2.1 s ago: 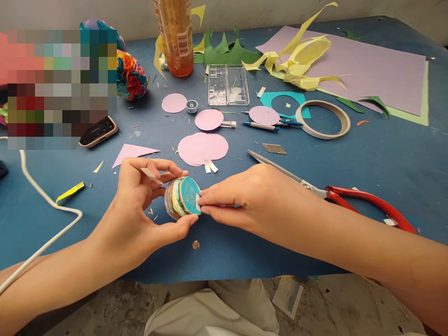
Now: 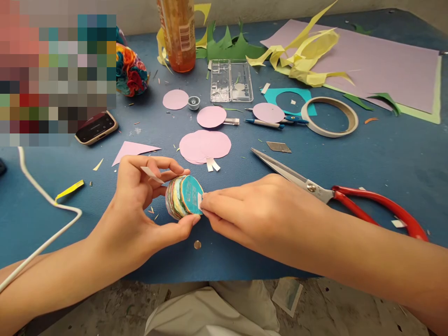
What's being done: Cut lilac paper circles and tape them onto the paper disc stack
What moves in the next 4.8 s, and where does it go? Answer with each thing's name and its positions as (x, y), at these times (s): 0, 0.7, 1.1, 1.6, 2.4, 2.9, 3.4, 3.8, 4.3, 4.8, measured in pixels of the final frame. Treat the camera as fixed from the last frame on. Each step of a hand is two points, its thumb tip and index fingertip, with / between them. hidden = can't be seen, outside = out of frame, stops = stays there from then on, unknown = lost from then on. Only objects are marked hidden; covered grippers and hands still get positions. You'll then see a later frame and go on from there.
layered paper disc stack: (184, 198) (185, 197) (185, 198) (185, 198) (187, 200) (201, 205) (196, 206) (194, 204) (192, 193) (202, 203)
short white tape strip: (150, 174) (150, 174) (150, 174) (150, 174) (152, 176) (164, 182) (159, 156) (181, 172) (178, 168) hidden
white tape backing scrap: (199, 201) (200, 200) (200, 201) (200, 201) (202, 198) (264, 205) stops
left hand: (193, 215)/(160, 183) (193, 215)/(160, 185) (193, 215)/(159, 185) (192, 216)/(159, 184) (192, 218)/(162, 185) (200, 224)/(174, 191) (191, 195)/(167, 163) (195, 223)/(183, 179) (195, 209)/(180, 173) (197, 223)/(193, 183)
right hand: (213, 209)/(214, 211) (210, 209)/(219, 217) (212, 207)/(213, 210) (210, 211)/(215, 213) (212, 196)/(216, 199) (241, 132)/(240, 138) (217, 149)/(215, 130) (217, 147)/(209, 131) (217, 144)/(207, 128) (218, 143)/(208, 128)

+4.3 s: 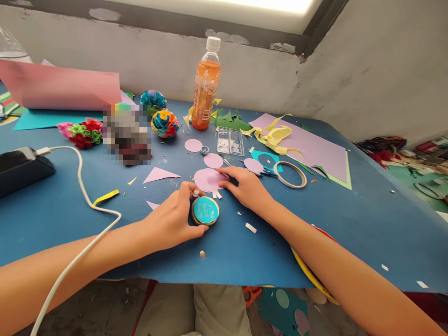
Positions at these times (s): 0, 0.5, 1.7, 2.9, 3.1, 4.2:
layered paper disc stack: (205, 211) (212, 219) (208, 215) (208, 223) stops
lilac paper circle: (253, 165) (253, 165) (264, 152) (213, 204) (210, 208) (209, 214)
short white tape strip: (197, 192) hidden hidden (182, 179) (185, 183) (188, 188)
left hand: (204, 223)/(198, 196) (206, 234)/(206, 204) (208, 232)/(203, 198) (207, 201)/(183, 180) (205, 201)/(187, 187) (200, 209)/(188, 194)
right hand: (221, 181)/(214, 169) (222, 180)/(216, 169) (263, 149)/(259, 148) (218, 193)/(215, 182) (214, 198)/(212, 191) (212, 204)/(211, 199)

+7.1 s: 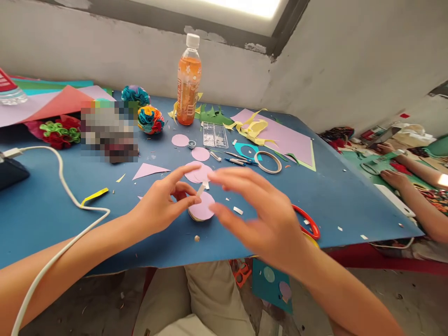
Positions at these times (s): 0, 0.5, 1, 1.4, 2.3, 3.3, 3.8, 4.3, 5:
white tape roll: (268, 162) (268, 162) (268, 162) (268, 162) (268, 162) (268, 162) (268, 162) (266, 160) (218, 198)
short white tape strip: (200, 190) (200, 197) (197, 198) (198, 202) (200, 200) (197, 202) stops
left hand: (201, 197)/(200, 174) (202, 202)/(195, 167) (194, 195)/(193, 191) (194, 202)/(196, 200) (200, 202)/(197, 187) (184, 165)/(178, 179) unknown
right hand: (218, 210)/(203, 189) (204, 194)/(208, 192) (202, 204)/(207, 199) (203, 202)/(209, 197) (201, 191)/(201, 192) (238, 170)/(237, 176) (296, 197)/(291, 202) (265, 164)/(268, 167) (258, 216)/(237, 207)

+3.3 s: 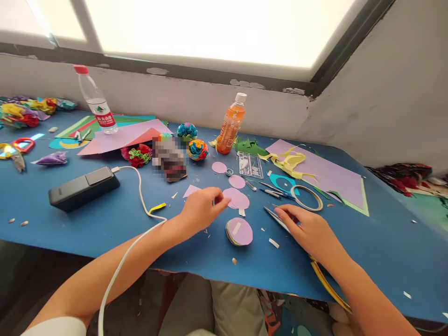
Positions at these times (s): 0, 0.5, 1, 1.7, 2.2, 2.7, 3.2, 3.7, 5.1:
white tape roll: (307, 198) (307, 198) (305, 198) (260, 233) (234, 250) (265, 262) (246, 257) (251, 270) (246, 281)
right hand: (278, 209)/(274, 213) (341, 247)/(336, 251) (304, 205)/(307, 208) (303, 260)/(280, 246) (268, 303)/(252, 285) (306, 282)/(292, 281) (265, 284)/(252, 283) (263, 303)/(249, 297) (250, 305)/(241, 303)

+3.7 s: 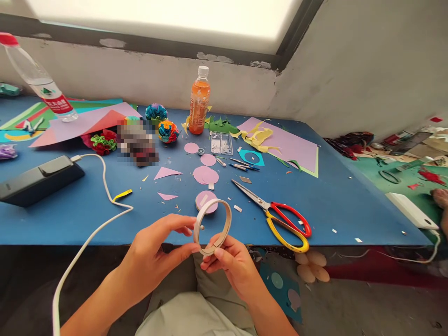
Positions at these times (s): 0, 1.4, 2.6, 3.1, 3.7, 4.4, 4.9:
white tape roll: (212, 227) (210, 236) (242, 246) (245, 197) (225, 180) (220, 183) (220, 183)
left hand: (192, 243)/(193, 220) (188, 248)/(190, 239) (208, 243)/(205, 248) (208, 214)/(201, 206) (197, 214)/(198, 205) (200, 220)/(203, 208) (201, 220)/(206, 208)
right hand: (214, 247)/(208, 246) (208, 252)/(204, 254) (251, 284)/(248, 258) (237, 215)/(241, 195) (223, 185)/(221, 173) (219, 188)/(217, 176) (216, 193)/(215, 180)

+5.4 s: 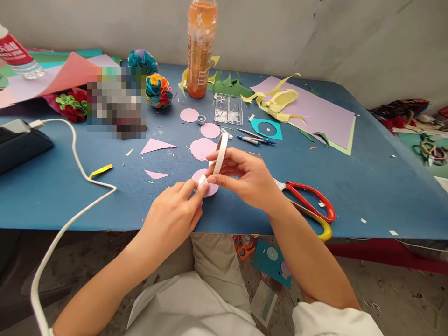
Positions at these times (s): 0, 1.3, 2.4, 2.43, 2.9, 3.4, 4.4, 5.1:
white tape roll: (219, 157) (201, 168) (198, 166) (198, 166) (197, 165) (197, 166) (194, 164) (190, 161)
red and yellow scissors: (280, 186) (278, 185) (265, 213) (265, 213) (260, 216) (258, 217) (251, 204) (249, 198)
left hand: (196, 200)/(206, 189) (185, 183)/(188, 178) (185, 183)/(188, 177) (185, 183)/(188, 177) (186, 183)/(188, 177) (185, 183)/(187, 177) (184, 181)/(185, 176) (180, 178)/(181, 175)
right hand: (206, 180)/(205, 160) (293, 200)/(291, 191) (283, 238)/(286, 218) (282, 238)/(285, 218) (276, 240)/(279, 219) (274, 243)/(277, 223) (271, 227)/(270, 204) (256, 223)/(268, 202)

